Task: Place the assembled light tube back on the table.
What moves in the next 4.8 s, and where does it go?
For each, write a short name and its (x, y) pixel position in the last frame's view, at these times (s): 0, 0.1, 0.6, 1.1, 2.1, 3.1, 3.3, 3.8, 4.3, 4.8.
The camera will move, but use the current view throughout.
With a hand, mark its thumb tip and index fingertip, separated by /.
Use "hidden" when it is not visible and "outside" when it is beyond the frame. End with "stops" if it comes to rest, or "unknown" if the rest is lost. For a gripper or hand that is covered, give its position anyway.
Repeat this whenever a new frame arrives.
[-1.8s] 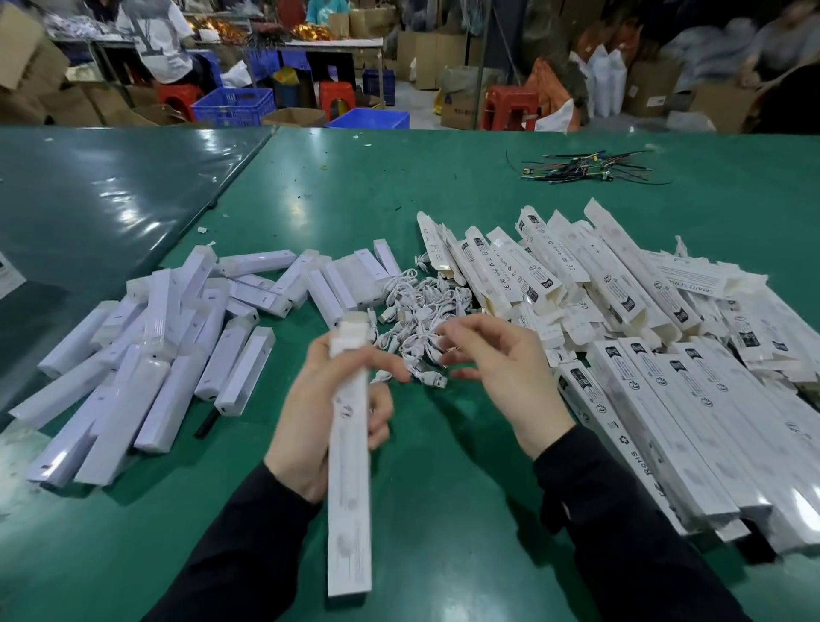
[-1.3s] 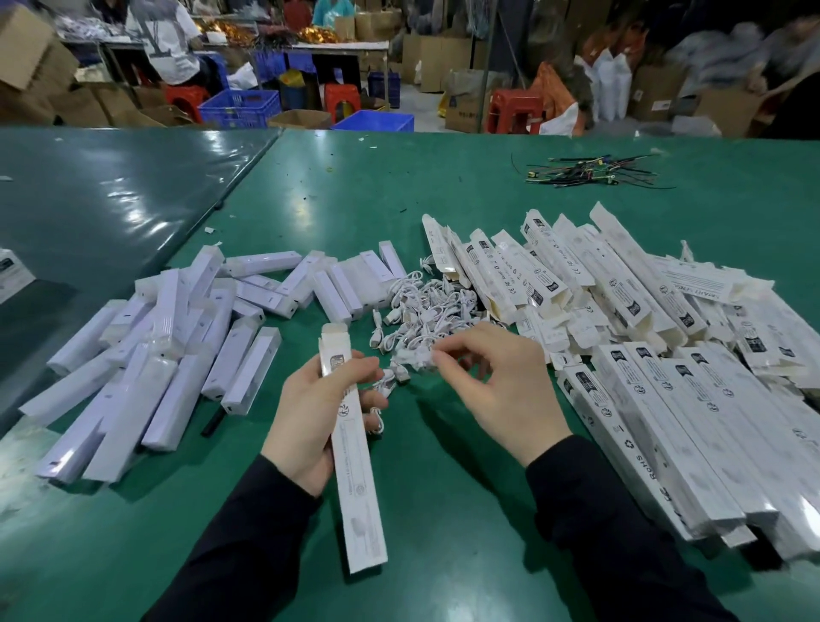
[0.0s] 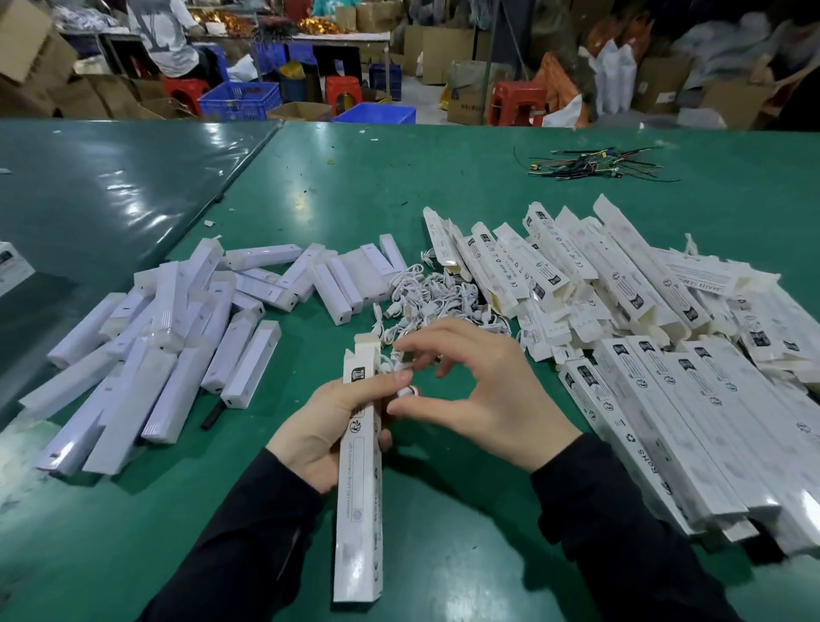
long white packaging box: (360, 477) (357, 477) (346, 480) (358, 506) (352, 489) (367, 500) (366, 500) (362, 504) (351, 504) (511, 311)
coiled white charging cable: (400, 378) (402, 381) (436, 344) (429, 369) (405, 366) hidden hidden hidden hidden hidden
left hand: (417, 388)/(419, 386) (419, 392)/(422, 390) (416, 382)/(426, 394) (457, 437)/(448, 433) (432, 388)/(428, 405) (391, 364)/(426, 410) (390, 343)/(430, 391) (383, 337)/(409, 429) (364, 327)/(409, 410) (333, 311)/(419, 343)
right hand: (387, 405)/(393, 349) (390, 408)/(394, 351) (414, 369)/(423, 323) (415, 344)/(425, 337) (404, 357)/(396, 366) (390, 363)/(379, 385) (388, 371)/(375, 384) (381, 366)/(362, 390) (362, 419)/(337, 388) (583, 341)/(596, 311)

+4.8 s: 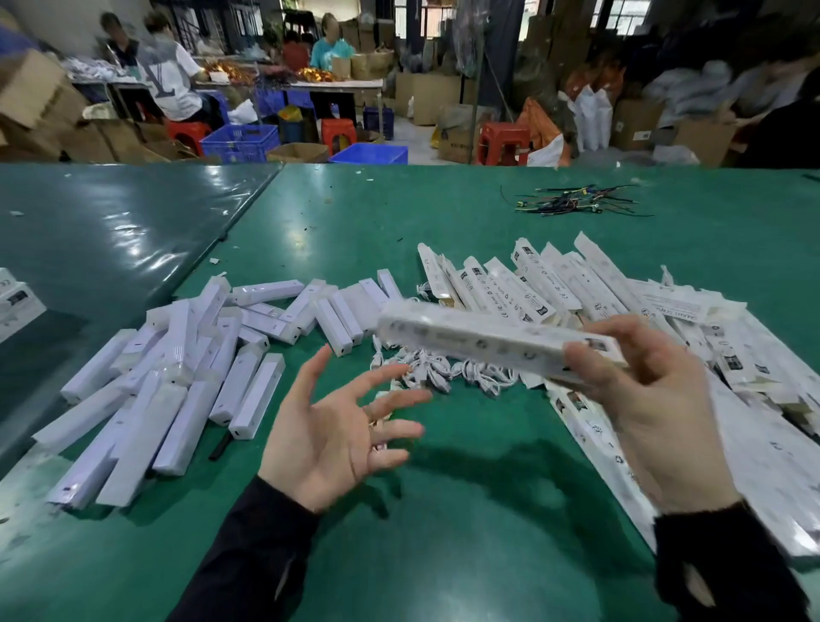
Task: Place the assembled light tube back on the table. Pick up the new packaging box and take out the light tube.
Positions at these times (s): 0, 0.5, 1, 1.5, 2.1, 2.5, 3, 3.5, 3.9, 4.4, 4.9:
long white packaging box: hidden hidden hidden hidden (514, 307) (543, 284) (472, 362) (418, 439) (426, 438) (418, 441) (432, 434)

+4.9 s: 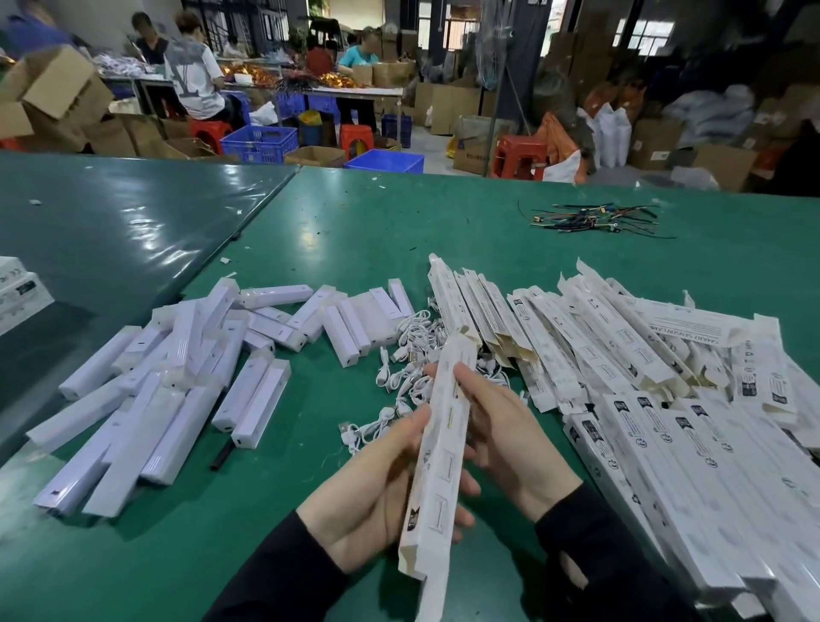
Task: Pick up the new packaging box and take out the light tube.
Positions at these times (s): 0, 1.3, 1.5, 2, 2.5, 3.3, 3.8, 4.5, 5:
long white packaging box: (439, 462) (448, 492) (453, 496) (447, 498) (447, 498) (405, 494) (421, 503) (407, 481) (402, 497)
left hand: (442, 417)/(482, 460) (453, 447)/(422, 378) (446, 449)/(427, 389) (470, 478)/(440, 383) (466, 474)/(431, 386) (441, 449)/(443, 363) (470, 447)/(439, 353) (444, 433)/(415, 344) (445, 450)/(437, 395)
right hand: (450, 369)/(413, 380) (419, 390)/(412, 371) (449, 372)/(423, 370) (424, 384)/(417, 380) (431, 395)/(424, 383) (428, 391)/(416, 377) (413, 407)/(412, 401) (429, 392)/(427, 366) (430, 387)/(429, 367)

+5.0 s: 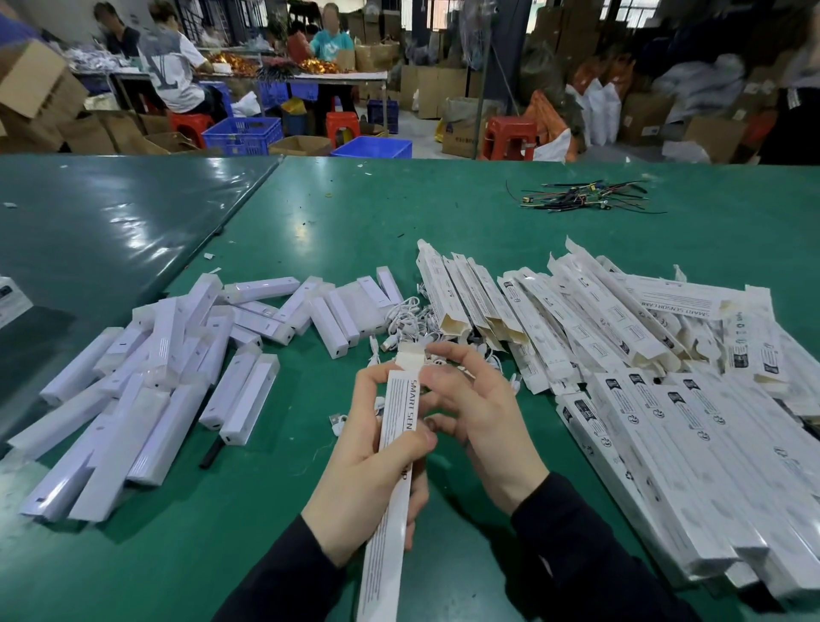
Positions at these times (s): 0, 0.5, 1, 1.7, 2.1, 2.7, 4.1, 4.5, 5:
long white packaging box: (392, 487) (397, 502) (381, 507) (307, 374) (238, 385) (261, 390) (374, 489) (357, 481) (373, 524)
short white light tube: (250, 399) (250, 399) (250, 399) (250, 399) (282, 398) (335, 396) (524, 360) (523, 373) (525, 432)
left hand: (434, 438)/(424, 383) (437, 456)/(419, 390) (437, 456)/(425, 388) (303, 350)/(326, 358) (206, 330)/(247, 352) (244, 338)/(295, 357) (412, 420)/(424, 453) (393, 402)/(406, 447) (433, 479)/(453, 481)
right hand: (416, 375)/(416, 355) (420, 375)/(398, 379) (421, 382)/(395, 388) (375, 429)/(370, 421) (306, 432)/(289, 385) (347, 382)/(358, 368) (507, 344)/(498, 325) (504, 374)/(500, 352) (494, 451)/(503, 435)

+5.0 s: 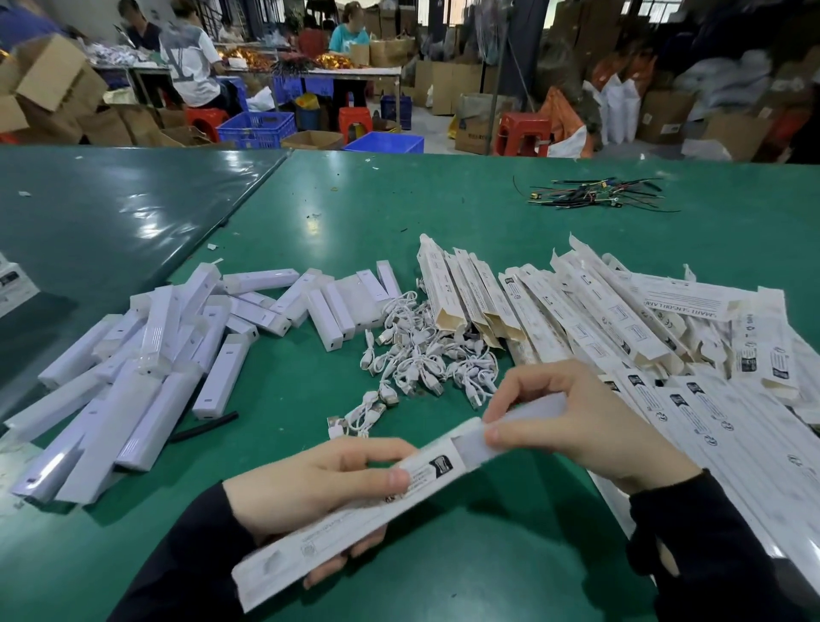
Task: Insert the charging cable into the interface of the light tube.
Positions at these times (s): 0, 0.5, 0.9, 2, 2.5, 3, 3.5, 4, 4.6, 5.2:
long white packaging box: (352, 516) (362, 486) (322, 430) (333, 446) (335, 456) (353, 507) (353, 506) (380, 487) (386, 501) (398, 504)
coiled white charging cable: (474, 377) (476, 378) (477, 379) (392, 420) (428, 392) (443, 390) hidden hidden hidden hidden
left hand: (415, 473)/(438, 477) (415, 425)/(446, 429) (347, 358)/(381, 366) (403, 435)/(388, 410) (400, 425)/(396, 420) (427, 497)/(428, 480) (429, 494)/(429, 472) (429, 436)/(429, 353) (442, 434)/(425, 412) (442, 440)/(430, 392)
right hand: (479, 447)/(489, 431) (439, 368)/(436, 398) (455, 391)/(461, 369) (385, 458)/(384, 379) (420, 407)/(418, 380) (445, 388)/(429, 378) (428, 403)/(426, 422) (440, 380)/(434, 377) (441, 372)/(430, 374) (441, 367)/(414, 381)

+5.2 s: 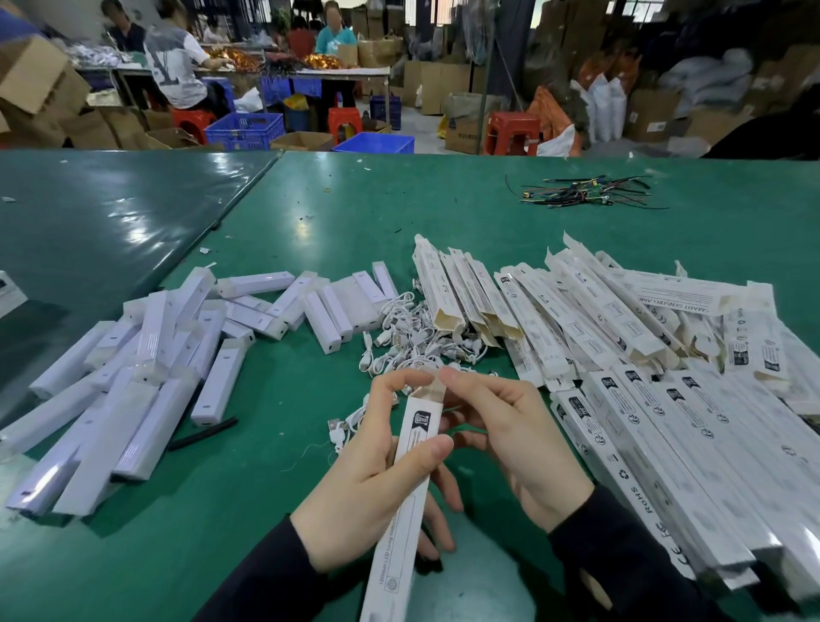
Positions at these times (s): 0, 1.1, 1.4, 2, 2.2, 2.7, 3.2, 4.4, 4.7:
long white packaging box: (402, 507) (378, 514) (323, 542) (588, 484) (663, 468) outside outside hidden hidden
long white packaging box: hidden hidden hidden hidden hidden hidden hidden (365, 321) (359, 375)
left hand: (445, 441)/(431, 393) (436, 425)/(416, 394) (405, 433)/(414, 453) unknown
right hand: (442, 367)/(415, 382) (423, 401)/(404, 418) (399, 450)/(371, 425) unknown

